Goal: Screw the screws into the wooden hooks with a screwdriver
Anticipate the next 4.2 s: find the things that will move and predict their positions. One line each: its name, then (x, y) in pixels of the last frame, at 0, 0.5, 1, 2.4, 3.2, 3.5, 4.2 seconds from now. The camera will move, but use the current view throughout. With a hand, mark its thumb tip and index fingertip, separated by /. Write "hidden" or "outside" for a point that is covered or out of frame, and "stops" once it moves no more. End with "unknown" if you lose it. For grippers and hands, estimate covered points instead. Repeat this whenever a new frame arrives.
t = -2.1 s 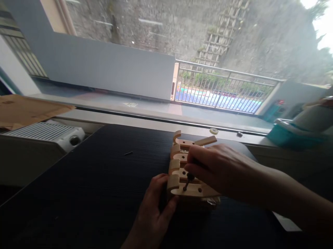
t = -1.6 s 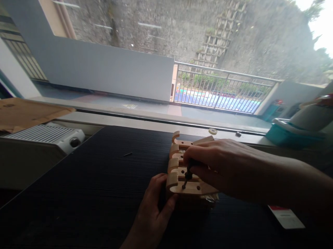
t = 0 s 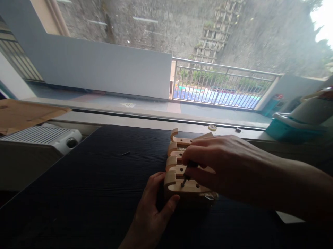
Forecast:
wooden block with four hooks: (185, 169) (184, 169) (184, 170) (186, 169) (188, 170) (190, 168) (195, 177)
black-handled screwdriver: (187, 173) (187, 172) (186, 173) (188, 171) (189, 172) (196, 173) (209, 162)
left hand: (173, 194)/(168, 175) (173, 193)/(169, 174) (172, 194)/(168, 176) (172, 194)/(167, 175) (171, 195)/(168, 178) (173, 195)/(172, 180) (178, 150)/(181, 146)
right hand: (191, 169)/(194, 174) (187, 164)/(196, 172) (196, 172)/(193, 176) (187, 155)/(195, 163) (186, 155)/(193, 160) (200, 169)/(204, 176) (223, 167)/(214, 162)

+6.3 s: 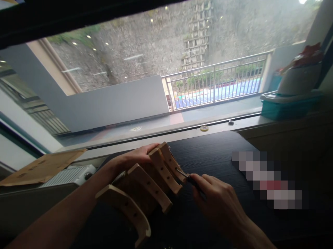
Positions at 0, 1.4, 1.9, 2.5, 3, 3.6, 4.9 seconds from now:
black-handled screwdriver: (189, 178) (190, 170) (183, 169) (188, 168) (182, 168) stops
right hand: (197, 186)/(189, 180) (191, 172)/(187, 174) (193, 173)/(187, 174) (187, 171)/(185, 170) (191, 174)/(182, 171) (186, 171)/(182, 169) (197, 168)/(190, 172)

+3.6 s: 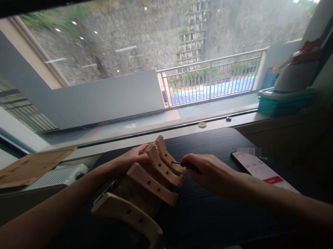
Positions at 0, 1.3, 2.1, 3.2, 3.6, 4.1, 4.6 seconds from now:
right hand: (188, 169)/(183, 167) (198, 166)/(191, 170) (197, 171)/(187, 171) (197, 171)/(188, 170) (191, 170)/(186, 166) (198, 170)/(186, 170) (192, 167)/(187, 164)

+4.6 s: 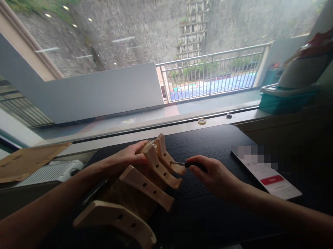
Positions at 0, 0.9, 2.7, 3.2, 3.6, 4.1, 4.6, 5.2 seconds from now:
wooden block with four hooks: (136, 188) (132, 188) (131, 189) (135, 192) (134, 193) (135, 192) (130, 191) (132, 192)
black-handled screwdriver: (188, 164) (188, 164) (184, 169) (190, 169) (185, 170) (189, 167) (182, 166) (185, 166)
left hand: (153, 158)/(156, 146) (152, 157)/(157, 143) (152, 158)/(157, 145) (156, 162)/(160, 145) (157, 163)/(159, 146) (154, 161)/(157, 145) stops
right hand: (191, 166)/(186, 162) (192, 166)/(186, 161) (200, 174)/(190, 177) (193, 171)/(187, 170) (200, 171)/(190, 173) (192, 170)/(186, 166) (194, 167)/(186, 168) (199, 168)/(191, 171)

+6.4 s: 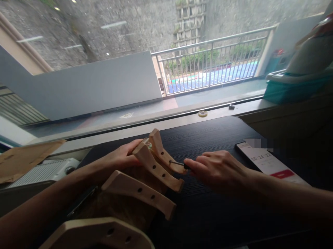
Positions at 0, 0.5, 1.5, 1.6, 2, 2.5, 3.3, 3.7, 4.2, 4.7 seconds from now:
left hand: (149, 160)/(153, 144) (152, 160)/(154, 143) (157, 163)/(156, 143) (155, 161)/(155, 144) (155, 161)/(156, 144) (155, 164)/(156, 144) (151, 160)/(151, 143) (150, 159)/(152, 144) (152, 162)/(153, 146) (148, 161)/(152, 145)
right hand: (195, 168)/(189, 167) (202, 169)/(187, 163) (203, 171)/(192, 173) (200, 173)/(191, 172) (193, 167)/(187, 164) (203, 171)/(193, 172) (195, 174)/(185, 163) (195, 161)/(194, 165) (192, 166)/(188, 167) (195, 161)/(191, 164)

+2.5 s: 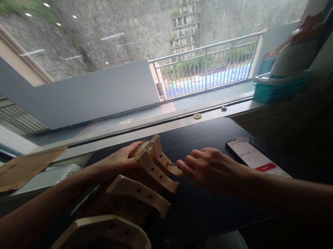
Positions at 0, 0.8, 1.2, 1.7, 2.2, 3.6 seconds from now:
wooden block with four hooks: (128, 194) (125, 194) (123, 193) (126, 194) (121, 193) (127, 195)
black-handled screwdriver: (180, 165) (180, 163) (175, 161) (181, 162) (174, 161) (183, 162)
right hand: (192, 167)/(185, 169) (186, 170)/(177, 161) (185, 158)/(185, 163) (183, 163)/(181, 165) (185, 158)/(182, 162) (185, 158)/(187, 169)

